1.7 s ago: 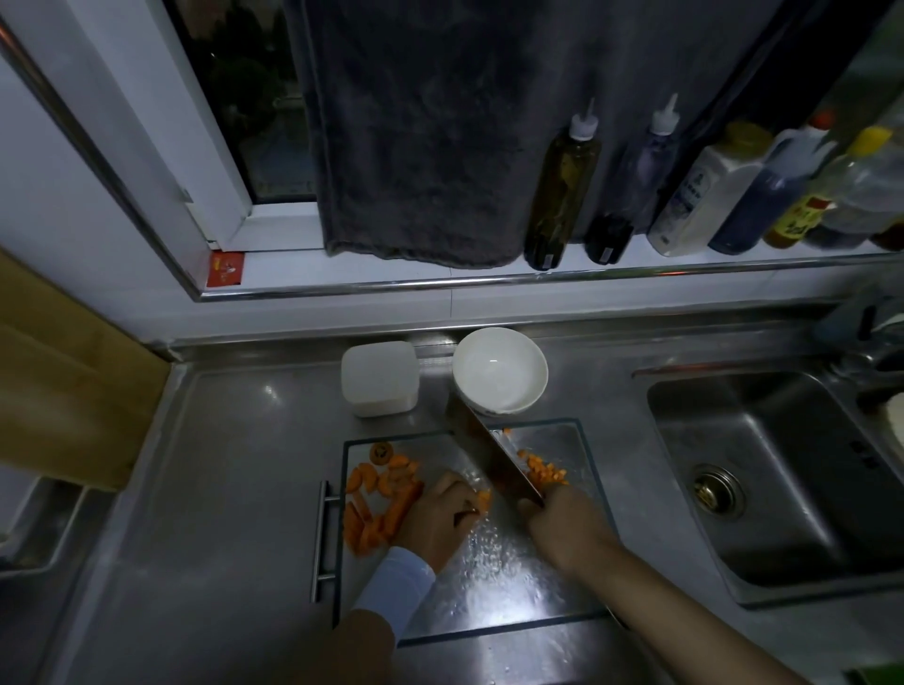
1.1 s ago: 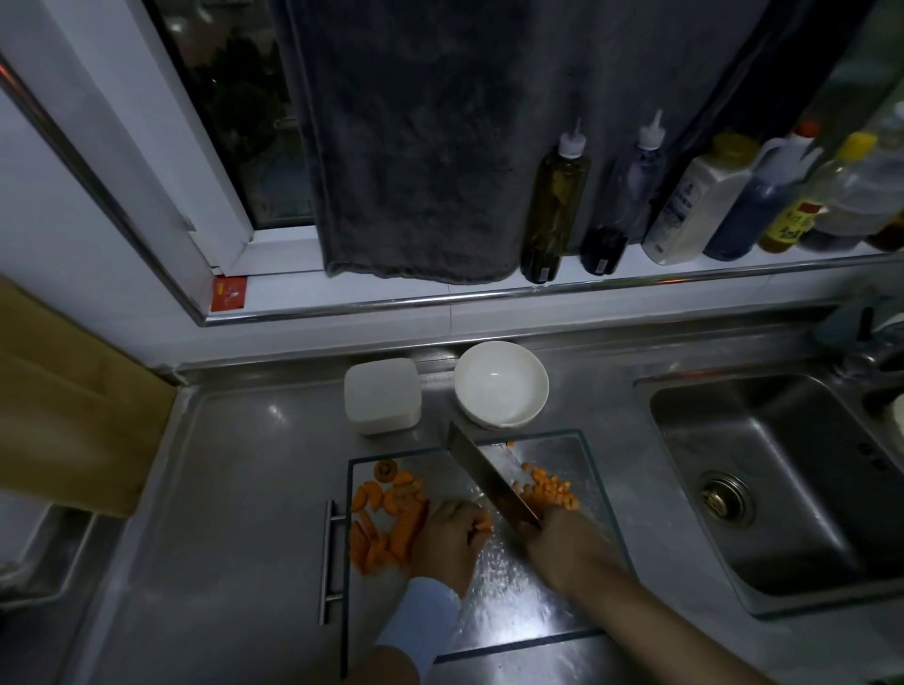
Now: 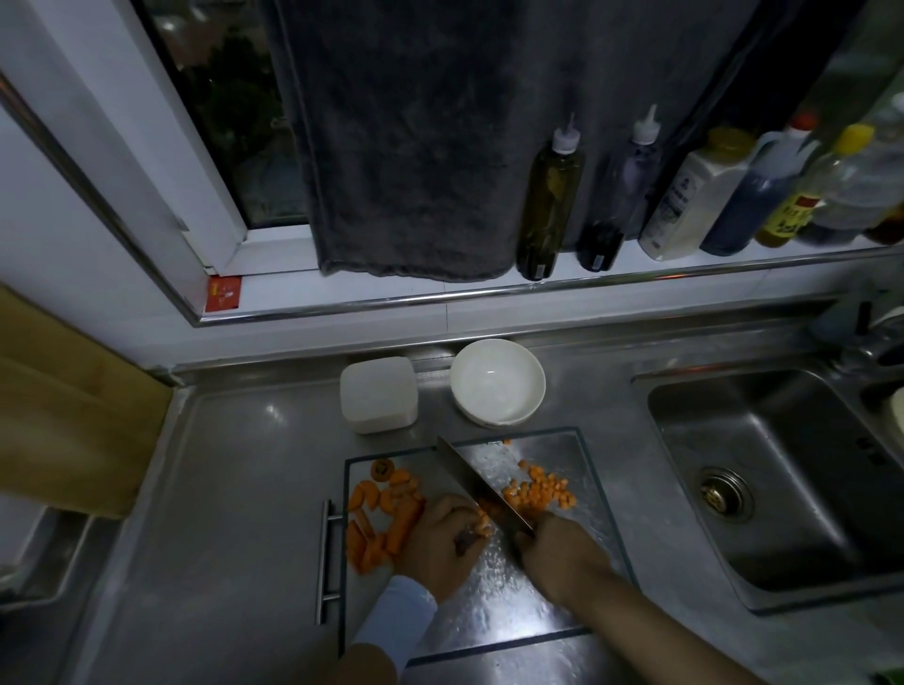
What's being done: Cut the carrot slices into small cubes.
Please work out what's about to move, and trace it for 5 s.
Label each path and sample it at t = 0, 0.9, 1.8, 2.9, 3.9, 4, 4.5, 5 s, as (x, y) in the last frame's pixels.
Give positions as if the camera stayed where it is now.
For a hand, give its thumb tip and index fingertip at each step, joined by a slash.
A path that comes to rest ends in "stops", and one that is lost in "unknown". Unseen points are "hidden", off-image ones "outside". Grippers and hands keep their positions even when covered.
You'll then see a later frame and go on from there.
steel kitchen cleaver: (484, 490) (486, 510) (469, 490) (484, 504) (491, 494) (487, 494) (487, 479) (484, 477)
left hand: (486, 531)/(486, 518) (493, 541)/(496, 543) (481, 532)/(488, 538) (475, 526)/(482, 535) (425, 479)/(432, 477) (406, 486)/(413, 474) (419, 479)/(416, 472) (474, 532)/(482, 526)
right hand: (514, 528)/(520, 536) (515, 546)/(520, 532) (500, 527)/(508, 535) (521, 546)/(520, 545) (524, 535)/(529, 541) (519, 534)/(526, 548) (521, 521)/(530, 541) (520, 521)/(529, 536)

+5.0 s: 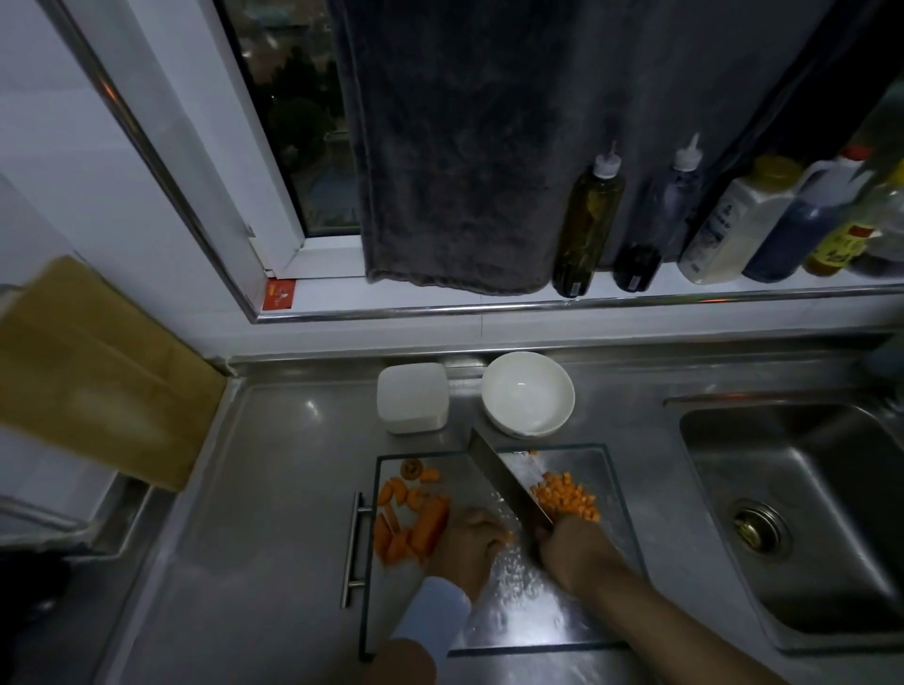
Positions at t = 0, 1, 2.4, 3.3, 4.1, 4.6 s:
steel kitchen cleaver: (508, 484) (512, 483) (511, 499) (506, 503) (514, 484) (535, 481)
left hand: (496, 536)/(503, 532) (453, 471)/(450, 471) (507, 538)/(514, 537) (503, 537)/(511, 539) (509, 539)/(514, 534) (513, 527)/(518, 514)
right hand: (542, 530)/(549, 546) (539, 526)/(547, 545) (542, 540)/(551, 546) (553, 552)/(558, 557) (541, 533)/(545, 523) (561, 523)/(563, 523)

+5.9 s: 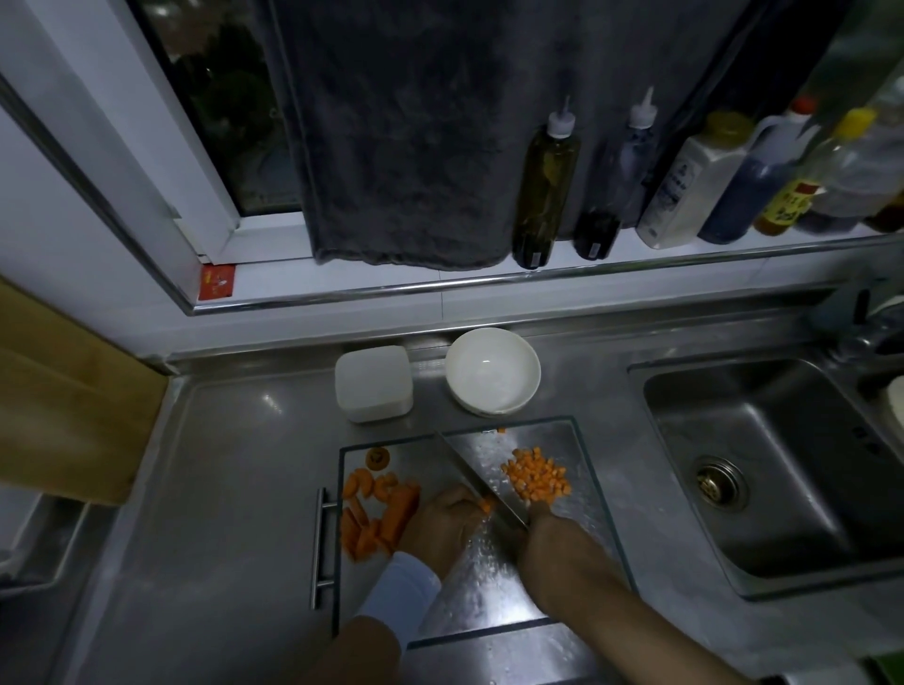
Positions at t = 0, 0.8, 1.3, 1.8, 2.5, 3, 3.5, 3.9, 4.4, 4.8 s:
steel kitchen cleaver: (482, 484) (472, 481) (474, 493) (464, 472) (483, 495) (484, 499) (480, 490) (476, 489) (467, 467) (496, 464)
left hand: (480, 533)/(488, 528) (476, 525)/(490, 524) (474, 524)/(490, 518) (476, 521)/(486, 526) (474, 522)/(484, 523) (472, 512)/(480, 512) (470, 513)/(476, 516) (469, 515)/(473, 523) (468, 517)/(474, 517) (465, 511)/(476, 500)
right hand: (526, 537)/(527, 525) (506, 525)/(518, 525) (531, 548)/(528, 537) (493, 523)/(504, 533) (525, 544)/(532, 547) (531, 548)/(531, 542) (530, 541)/(531, 543) (517, 543)/(523, 546) (497, 509)/(504, 521) (528, 502)/(531, 503)

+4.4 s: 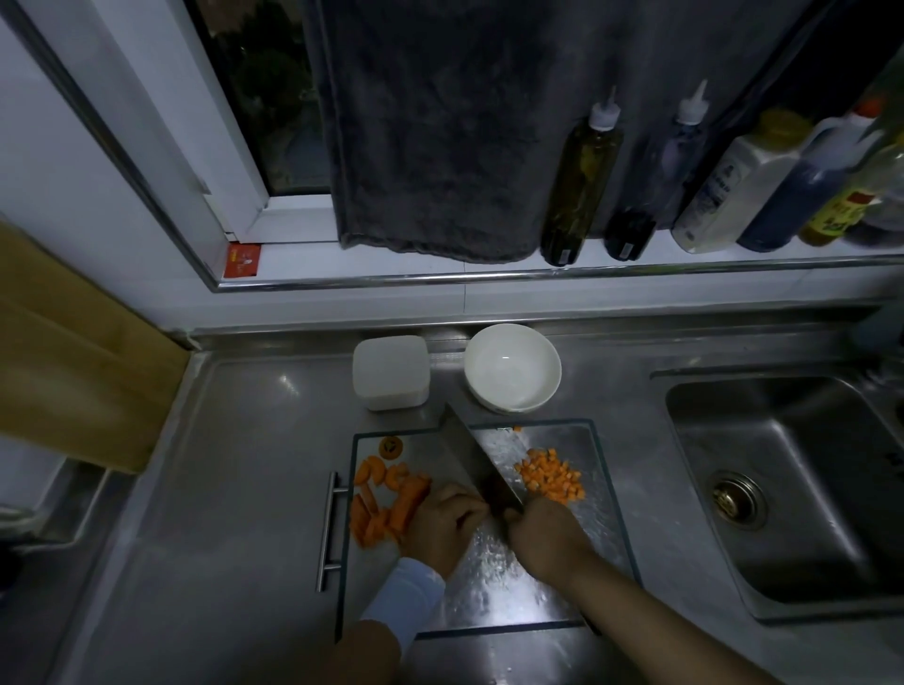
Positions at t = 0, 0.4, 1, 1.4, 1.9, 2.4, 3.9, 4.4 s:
steel kitchen cleaver: (480, 463) (511, 463) (531, 476) (536, 539) (540, 475) (560, 490) (475, 467) (465, 465)
pile of diced carrot: (551, 476) (551, 476) (559, 479) (548, 480) (550, 452) (561, 450) (544, 452) (544, 452)
left hand: (479, 514)/(484, 514) (476, 507)/(488, 497) (430, 478)/(435, 468) (448, 458)/(460, 459) (469, 448)/(488, 449) (554, 456)/(559, 451) (369, 484)/(377, 476) (430, 467)/(420, 475)
right hand: (509, 509)/(515, 521) (541, 504)/(544, 505) (563, 518)/(568, 520) (586, 556)/(590, 533) (588, 486)/(588, 463) (594, 481)/(593, 453) (498, 500)/(502, 507) (484, 501)/(487, 506)

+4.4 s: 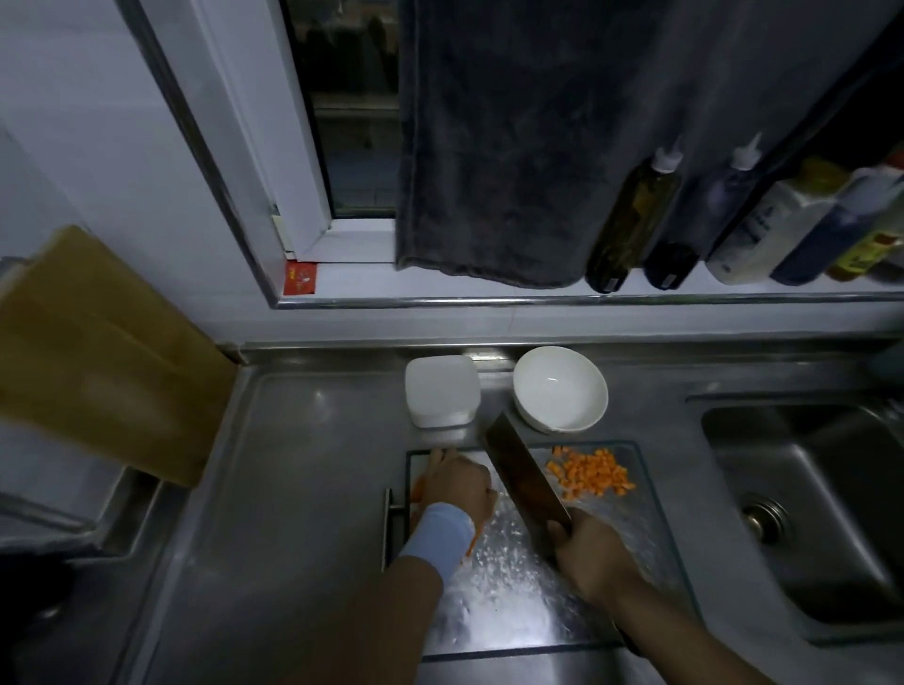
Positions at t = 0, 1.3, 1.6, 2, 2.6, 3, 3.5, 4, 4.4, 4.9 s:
steel kitchen cleaver: (527, 484) (540, 493) (524, 474) (530, 495) (540, 474) (551, 460) (558, 468) (548, 478) (544, 483) (570, 465)
carrot slice: hidden (527, 513) (518, 511) (520, 512) hidden hidden hidden (525, 495) (526, 497) (547, 488)
left hand: (491, 486)/(478, 494) (522, 504)/(519, 516) (525, 509)/(522, 516) (518, 533)/(513, 533) (524, 505)/(521, 517) (494, 462)/(496, 467) (480, 491)/(486, 491) (524, 485)/(528, 491) (522, 489)/(530, 503) (548, 478)/(550, 487)
right hand: (549, 521)/(549, 526) (577, 538)/(577, 535) (554, 514)/(555, 517) (565, 533)/(568, 533) (573, 510)/(570, 503) (583, 496)/(580, 496) (588, 506)/(586, 507) (582, 520)/(578, 520) (575, 524)/(573, 528) (602, 506)/(599, 510)

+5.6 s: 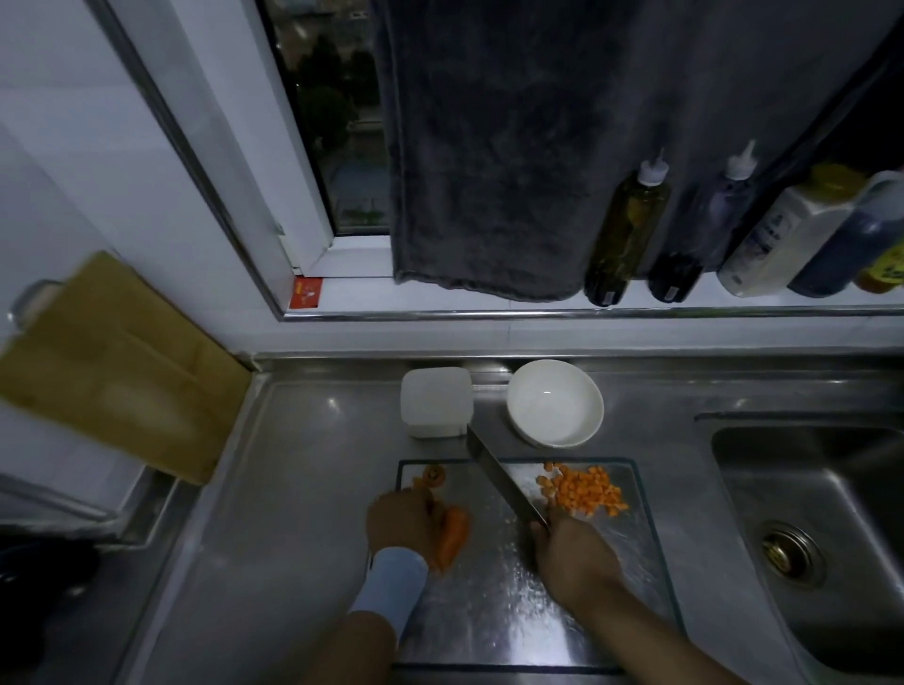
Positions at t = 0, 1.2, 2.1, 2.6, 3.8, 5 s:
steel kitchen cleaver: (504, 482) (540, 490) (533, 485) (530, 484) (508, 482) (549, 493)
half-round carrot slice: hidden (526, 518) (521, 512) hidden (488, 544) (546, 557)
half-round carrot slice: hidden (485, 516) (508, 579) (508, 579) (508, 579) hidden
left hand: (441, 500)/(432, 508) (485, 517)/(489, 515) (524, 504)/(513, 507) (508, 519)/(498, 524) (407, 560)/(400, 555) (551, 563)/(548, 558)
right hand: (537, 516)/(539, 521) (572, 528)/(571, 527) (561, 522)/(566, 528) (561, 524)/(566, 531) (528, 527)/(537, 538) (577, 536)/(585, 550)

